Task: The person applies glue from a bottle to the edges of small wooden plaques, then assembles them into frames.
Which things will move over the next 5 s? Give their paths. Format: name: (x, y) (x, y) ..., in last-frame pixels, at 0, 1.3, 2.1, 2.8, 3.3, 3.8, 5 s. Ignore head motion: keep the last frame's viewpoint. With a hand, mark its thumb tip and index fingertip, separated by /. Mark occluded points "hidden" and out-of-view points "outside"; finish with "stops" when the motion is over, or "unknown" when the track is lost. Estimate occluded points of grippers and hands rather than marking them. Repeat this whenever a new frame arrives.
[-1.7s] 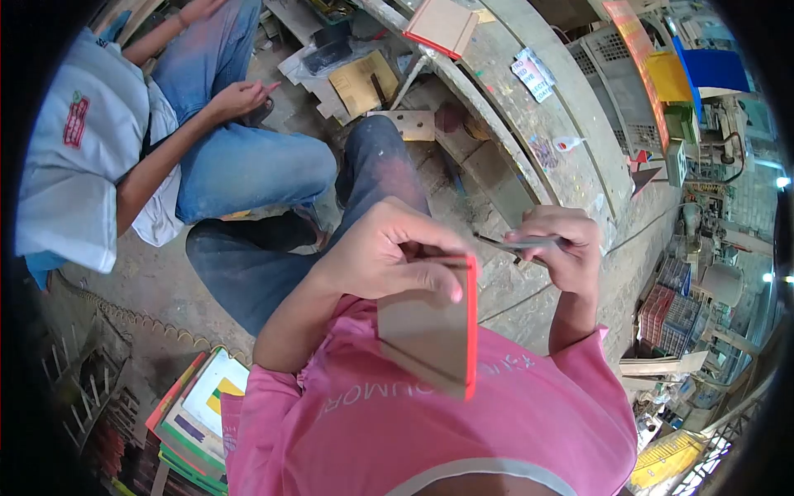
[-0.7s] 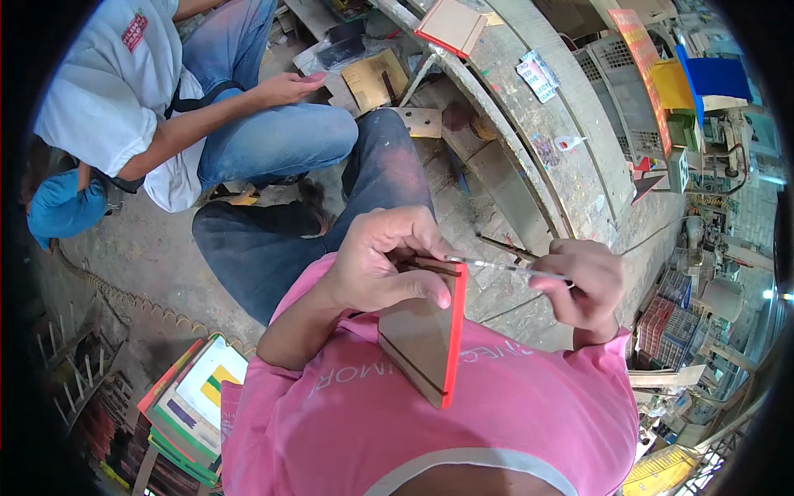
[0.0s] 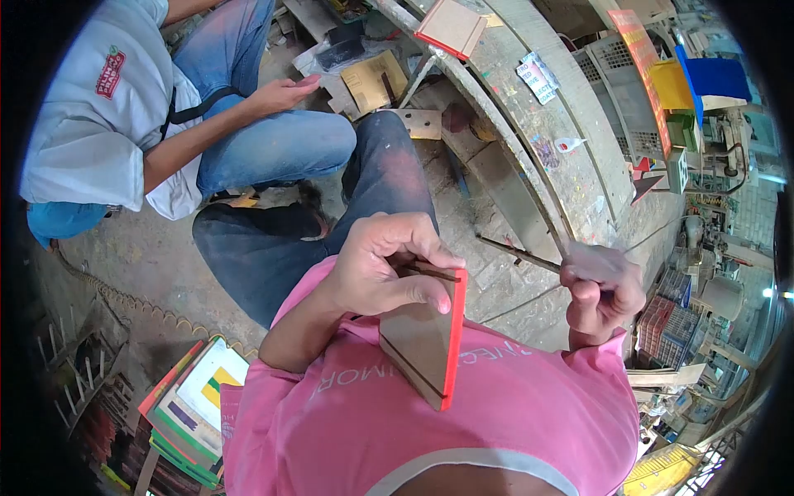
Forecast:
wooden plaque with red edges: (423, 335) (419, 331) (399, 322) (396, 246) (481, 201) (478, 221) (438, 295)
thin metal blade: hidden (519, 265) (528, 91) (521, 82) stops
sandpaper piece with printed backing: (536, 81) (536, 81) (536, 81) (542, 67) (580, 135) (567, 130) (592, 127)
left hand: (444, 310)/(441, 270) (442, 305)/(439, 267) (390, 246)/(411, 277) (371, 193)/(376, 176) (461, 194)/(465, 161) (466, 208)/(464, 175) (457, 230)/(464, 191)
right hand: (546, 282)/(556, 270) (539, 287)/(548, 277) (524, 102)/(525, 108) (556, 61)/(555, 58) (512, 185)/(535, 118) (491, 182)/(532, 109) (493, 198)/(532, 84)

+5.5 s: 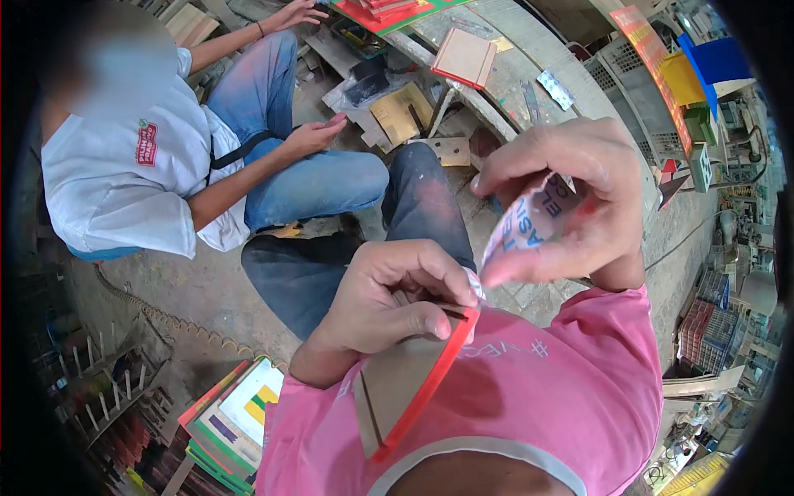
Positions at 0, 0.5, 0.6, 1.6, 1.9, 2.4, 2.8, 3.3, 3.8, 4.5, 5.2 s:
wooden plaque with red edges: (409, 378) (404, 384) (402, 385) (402, 392) (403, 393) (402, 396) (402, 395) (402, 394) (441, 259) (455, 280) (440, 310)
sandpaper piece with printed backing: (531, 219) (512, 257) (518, 269) (520, 280) (522, 272) (517, 286) (516, 279) (517, 265) (576, 262) (588, 252) (510, 189)
left hand: (446, 341)/(462, 298) (451, 337)/(457, 304) (454, 338)/(459, 307) (455, 340)/(459, 310) (455, 341)/(458, 310) (451, 347)/(456, 318) unknown
right hand: (484, 281)/(492, 182) (474, 311)/(470, 220) (474, 305)/(472, 214) (473, 317)/(477, 222) (473, 312)/(477, 214) (470, 328)/(472, 231) (466, 324)/(474, 215) (471, 309)/(478, 203) (517, 353)/(564, 217) (510, 276)/(573, 222) (486, 221)/(488, 195)

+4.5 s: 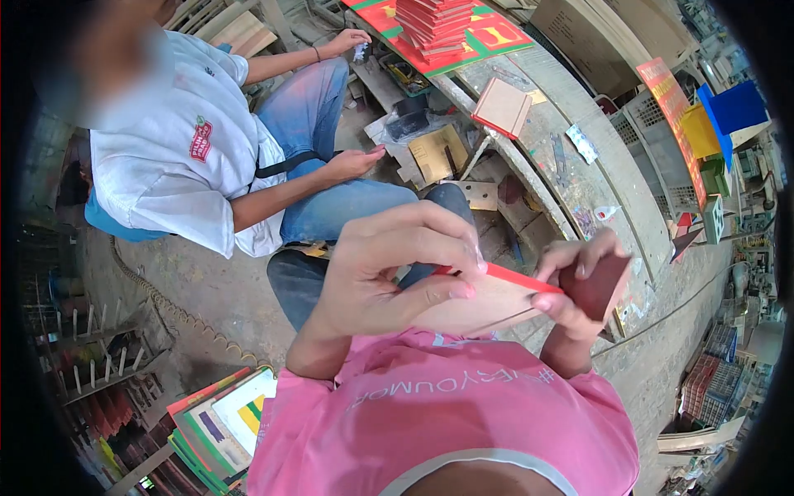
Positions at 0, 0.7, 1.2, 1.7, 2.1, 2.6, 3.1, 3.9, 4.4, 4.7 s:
wooden plaque with red edges: (486, 300) (467, 327) (481, 335) (479, 330) (455, 332) (454, 337) (447, 341) (448, 337) (457, 328) (453, 327)
sandpaper piece with printed backing: (593, 285) (534, 233) (529, 229) (521, 218) (550, 319) (538, 332) (541, 312) (543, 315) (546, 313) (554, 285)
left hand: (467, 294)/(473, 260) (477, 279)/(494, 242) (468, 360)/(514, 220) (463, 400)/(499, 228) (433, 408)/(458, 204) (465, 376)/(331, 252) (435, 280)/(449, 248) (436, 292)/(447, 228) (449, 427)/(431, 204) (452, 409)/(421, 195)
right hand: (530, 302)/(584, 262) (512, 259)/(515, 237) (513, 263)/(499, 240) (497, 244)/(517, 184) (541, 311)/(527, 281) (525, 339)/(505, 310) (535, 323)/(514, 281) (543, 320)/(512, 283) (549, 316)/(521, 273) (548, 295)/(523, 242)

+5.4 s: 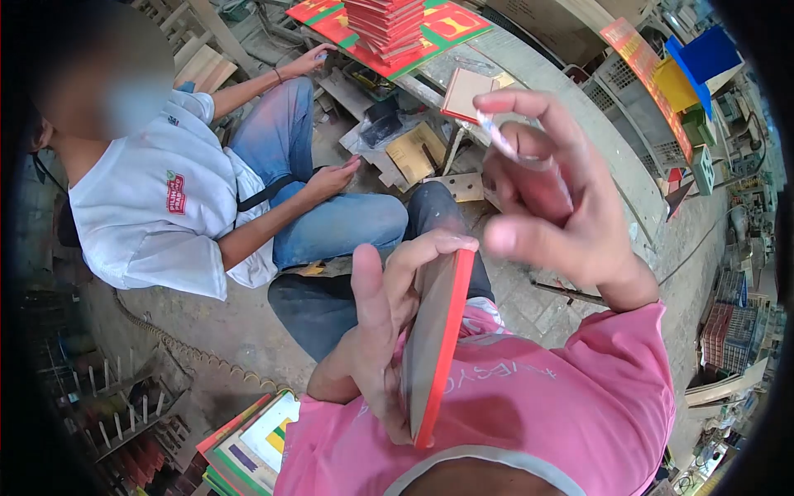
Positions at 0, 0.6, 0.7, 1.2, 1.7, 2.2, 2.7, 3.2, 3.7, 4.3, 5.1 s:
wooden plaque with red edges: (437, 345) (432, 336) (431, 336) (431, 338) (433, 334) (425, 338) (397, 344) (399, 355) (397, 346) hidden hidden
sandpaper piece with printed backing: (531, 171) (490, 199) (506, 149) (511, 289) (512, 330) (550, 254) (501, 262) (491, 261) (497, 220) (511, 198) (422, 252)
left hand: (425, 438)/(328, 249) (404, 458)/(355, 217) (417, 418)/(324, 212) (445, 453)/(351, 206) (452, 427)/(372, 210) (412, 466)/(370, 199) (431, 282)/(453, 209) (434, 273)/(481, 223) (430, 269)/(500, 241) unknown
right hand: (477, 241)/(481, 99) (458, 277)/(453, 124) (467, 199)/(470, 99) (512, 321)/(483, 244) (513, 332)/(485, 286) (503, 294)/(529, 160) (479, 279)/(490, 159) (470, 270)/(492, 173) (473, 276)/(467, 152) (518, 232)/(499, 185) (446, 275)/(398, 249)

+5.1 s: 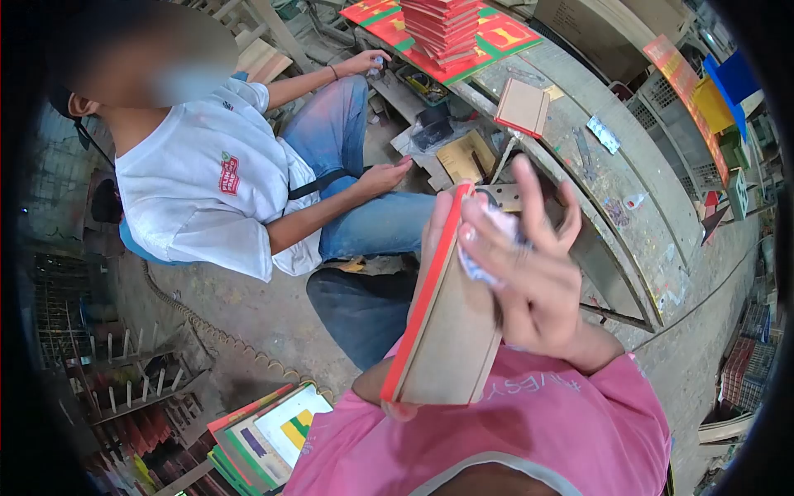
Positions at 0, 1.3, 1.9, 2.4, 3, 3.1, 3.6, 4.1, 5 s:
wooden plaque with red edges: hidden hidden (425, 301) (438, 311) (442, 311) (442, 308) (457, 313) (465, 316) (433, 302)
sandpaper piece with printed backing: (486, 246) (473, 267) (504, 238) (477, 250) (471, 264) (473, 248) (486, 272) (488, 263) (452, 258)
right hand: (506, 270)/(465, 240) (498, 292)/(450, 252) (499, 272)/(485, 226) (474, 276)/(459, 242) (479, 291)/(450, 251) (482, 286)/(452, 242) (476, 301)/(457, 262) (478, 289)/(460, 253) (449, 281)/(425, 248)

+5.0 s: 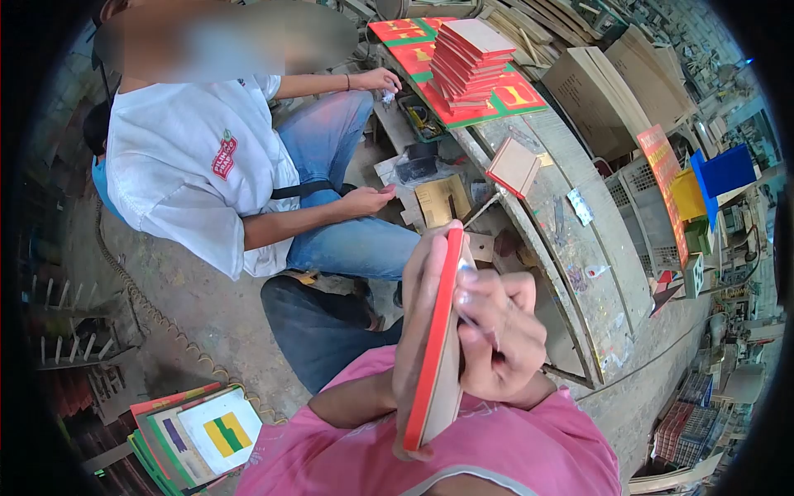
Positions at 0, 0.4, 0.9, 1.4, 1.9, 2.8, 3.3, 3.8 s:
wooden plaque with red edges: (438, 341) (428, 330) (400, 339) (395, 339) (398, 346) (366, 358) (358, 378) (354, 380)
sandpaper piece with printed backing: (471, 305) (457, 289) (436, 299) (428, 316) (441, 284) (466, 287) (421, 315) (449, 300)
left hand: (467, 302)/(443, 232) (442, 286)/(432, 240) (392, 267)/(418, 226) (385, 265)/(422, 224) (402, 277)/(394, 199) (334, 289)/(423, 274) (303, 318)/(409, 274) (285, 329)/(404, 258)
right hand: (459, 324)/(454, 293) (446, 320)/(436, 293) (435, 318)/(421, 291) (436, 331)/(414, 299) (433, 329)/(423, 300) (476, 317)/(479, 283) (447, 316)/(433, 296) (430, 302)/(417, 311)

